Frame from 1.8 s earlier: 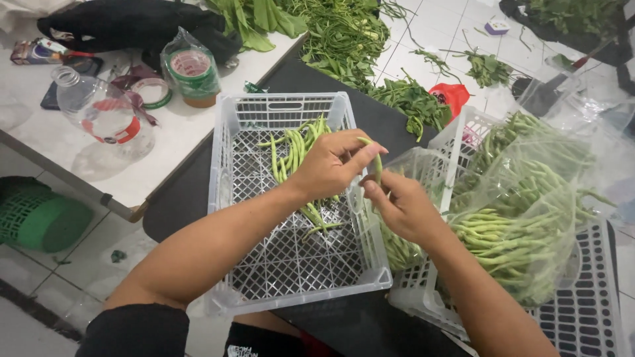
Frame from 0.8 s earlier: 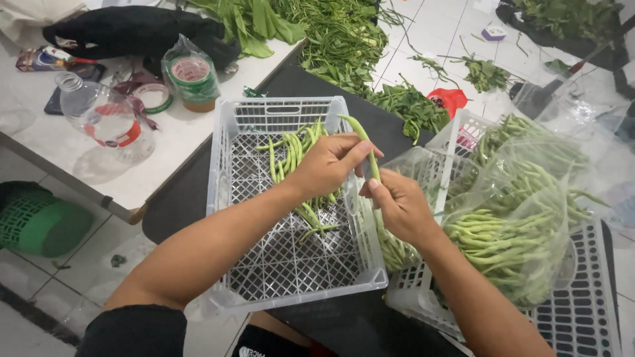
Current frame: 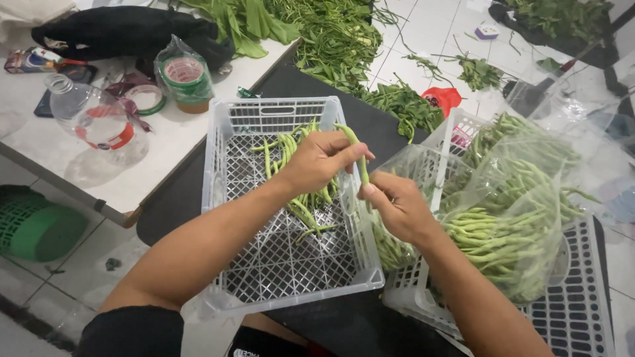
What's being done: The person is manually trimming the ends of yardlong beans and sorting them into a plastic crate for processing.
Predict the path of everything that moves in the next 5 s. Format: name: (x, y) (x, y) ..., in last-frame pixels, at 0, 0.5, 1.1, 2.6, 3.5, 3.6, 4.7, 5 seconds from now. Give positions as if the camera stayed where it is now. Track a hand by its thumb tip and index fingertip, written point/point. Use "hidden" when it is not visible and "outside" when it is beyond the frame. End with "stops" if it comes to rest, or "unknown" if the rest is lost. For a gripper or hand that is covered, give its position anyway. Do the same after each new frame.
long green bean: (361, 161) (365, 170) (373, 182) stops
left hand: (367, 146)/(363, 168) (361, 141)/(375, 158) (362, 143)/(381, 161) (376, 164)/(389, 174) (377, 164)/(397, 165) (379, 163)/(399, 159) (371, 170)/(393, 168) (370, 160)/(382, 172)
right hand: (366, 182)/(362, 198) (363, 182)/(371, 201) (367, 190)/(372, 211) (376, 179)/(371, 201) (379, 181)/(378, 201) stops

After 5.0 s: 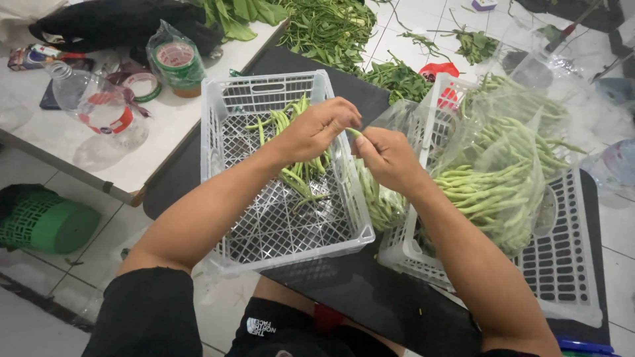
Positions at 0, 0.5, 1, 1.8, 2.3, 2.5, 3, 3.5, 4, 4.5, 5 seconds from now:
long green bean: (357, 135) (352, 138) (353, 139) (360, 133) (356, 132) (356, 131) (356, 132) (355, 132) (354, 129) (352, 126) (348, 116)
left hand: (349, 114)/(363, 128) (354, 129)/(346, 141) (352, 134)/(350, 141) (353, 124)/(352, 132) (352, 120)/(350, 127) (351, 127)/(352, 134) (349, 123)/(354, 131) (350, 123)/(352, 133) (344, 109)/(348, 124) (350, 117)/(350, 129) (346, 116)/(348, 120)

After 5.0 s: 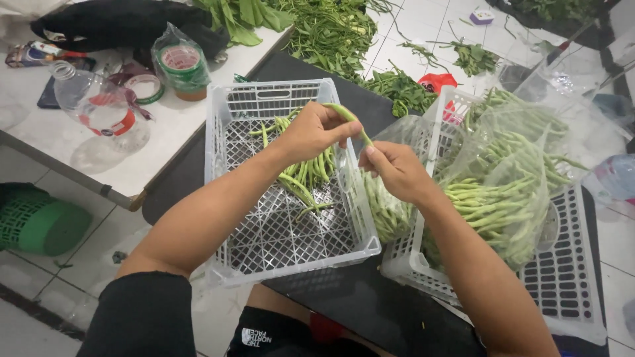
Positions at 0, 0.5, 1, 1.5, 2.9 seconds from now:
long green bean: (360, 129) (357, 124) (349, 120) (346, 116) (351, 122)

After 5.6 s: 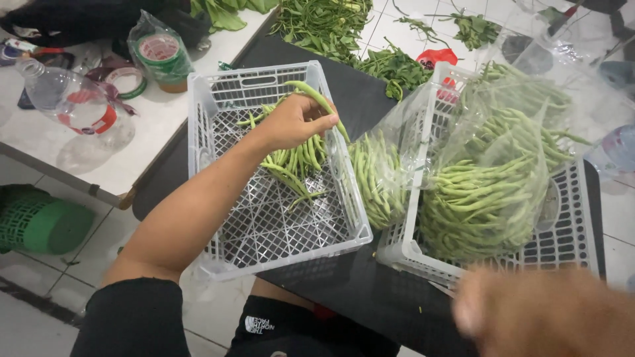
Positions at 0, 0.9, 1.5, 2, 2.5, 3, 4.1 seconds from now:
long green bean: (324, 103) (331, 99) (334, 106) (338, 116) (345, 123) (345, 128) (353, 143)
left hand: (337, 119)/(338, 122) (339, 110)/(347, 112) (341, 114)/(349, 120) (347, 124)/(351, 130) (352, 126)/(357, 134) (348, 127)/(350, 136) (350, 140)/(348, 144)

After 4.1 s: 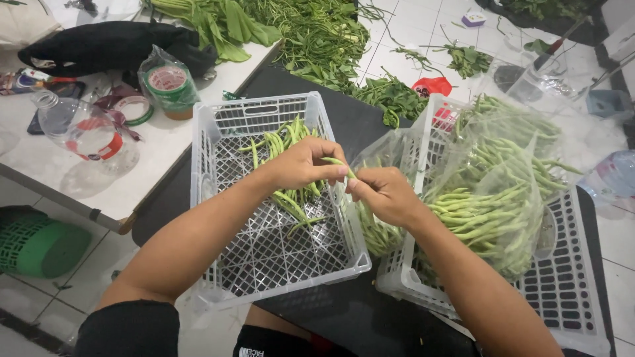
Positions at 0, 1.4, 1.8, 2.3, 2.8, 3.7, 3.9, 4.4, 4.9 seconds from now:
long green bean: (351, 175) (351, 177) (353, 175) (354, 175) (352, 163) (343, 161) (342, 160) (341, 164) (338, 163)
left hand: (348, 172)/(346, 175) (342, 161)/(340, 167) (342, 161)/(340, 167) (344, 162)/(341, 169) (337, 144)/(332, 154) (335, 137)/(336, 171) (336, 139)/(336, 172) (342, 145)/(336, 182) (336, 146)/(345, 173)
right hand: (348, 177)/(353, 197) (350, 176)/(346, 195) (350, 175)/(347, 196) (352, 176)/(353, 199) (354, 171)/(350, 199) (340, 181)/(347, 210) (341, 179)/(346, 211) (339, 182)/(341, 212) (344, 177)/(341, 206)

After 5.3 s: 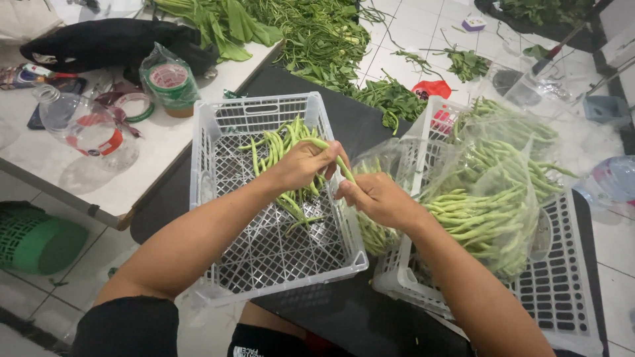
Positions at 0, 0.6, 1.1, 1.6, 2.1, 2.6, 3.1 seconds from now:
long green bean: (339, 161) (339, 159) (338, 155) (337, 145) (334, 140) (334, 138) (340, 141)
left hand: (338, 143)/(346, 172) (346, 142)/(334, 181) (349, 172)/(351, 171) (349, 161)/(350, 163) (346, 161)/(352, 157) (344, 158)/(350, 156) (338, 139)/(343, 144)
right hand: (340, 176)/(347, 206) (339, 177)/(346, 206) (340, 175)/(348, 201) (348, 175)/(352, 187) (353, 169)/(351, 179) (352, 168)/(348, 177) (353, 169)/(353, 181)

